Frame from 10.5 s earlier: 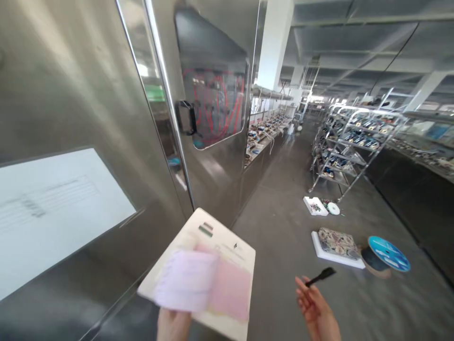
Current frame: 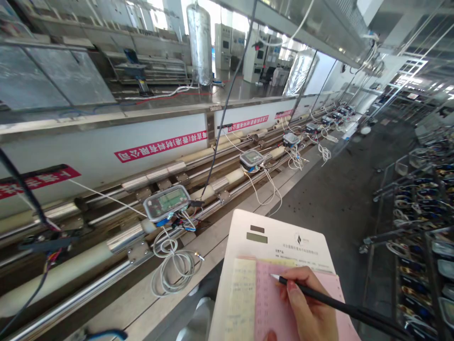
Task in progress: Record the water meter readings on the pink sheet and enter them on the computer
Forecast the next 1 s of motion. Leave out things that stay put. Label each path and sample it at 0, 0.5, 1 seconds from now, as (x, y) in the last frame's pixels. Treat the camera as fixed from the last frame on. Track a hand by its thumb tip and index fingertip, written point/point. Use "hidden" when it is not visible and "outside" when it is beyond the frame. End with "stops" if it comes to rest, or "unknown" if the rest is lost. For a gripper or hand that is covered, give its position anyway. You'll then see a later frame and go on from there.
black pen: (337, 304) (371, 239) (390, 205)

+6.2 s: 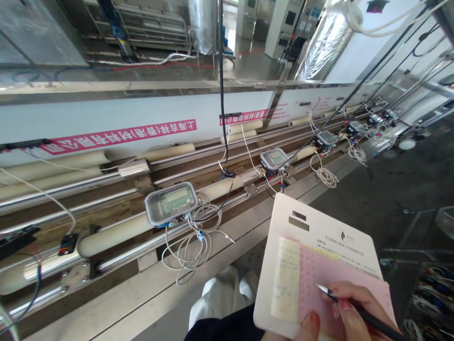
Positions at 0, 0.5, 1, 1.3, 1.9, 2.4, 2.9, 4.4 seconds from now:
white clipboard with pink sheet: (323, 279) (354, 279) (429, 319) outside (411, 251) (387, 204) (388, 203) (407, 162)
black pen: hidden outside outside outside outside (444, 220) outside (446, 163)
left hand: (332, 327)/(317, 276) (355, 320)/(336, 292) outside/(401, 322) outside/(416, 332) unknown

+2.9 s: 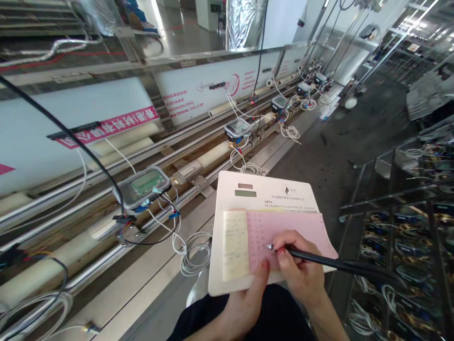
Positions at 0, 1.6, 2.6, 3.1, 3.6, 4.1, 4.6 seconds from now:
white clipboard with pink sheet: (270, 232) (310, 149) (331, 140) hidden hidden hidden (327, 104)
black pen: (326, 260) (341, 146) (369, 138) hidden hidden hidden (352, 95)
left hand: (261, 261)/(253, 242) (308, 155)/(302, 158) (333, 145)/(324, 149) unknown
right hand: (280, 251)/(275, 252) (321, 148)/(317, 151) (345, 140)/(343, 141) unknown

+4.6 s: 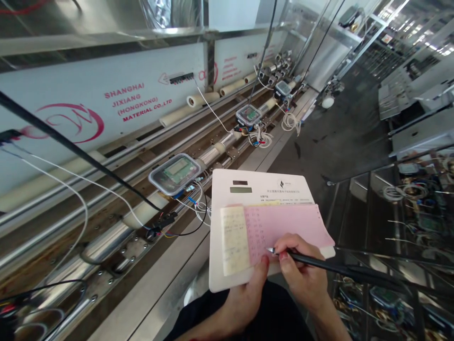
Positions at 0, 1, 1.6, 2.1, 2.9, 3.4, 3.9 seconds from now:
white clipboard with pink sheet: (267, 226) (269, 211) (277, 205) (283, 200) hidden (297, 307) hidden
black pen: (325, 264) (323, 225) (332, 197) (339, 177) hidden (319, 259) outside
left hand: (263, 258)/(260, 241) (269, 229)/(264, 225) unknown
right hand: (283, 254)/(278, 257) (289, 222)/(284, 226) unknown

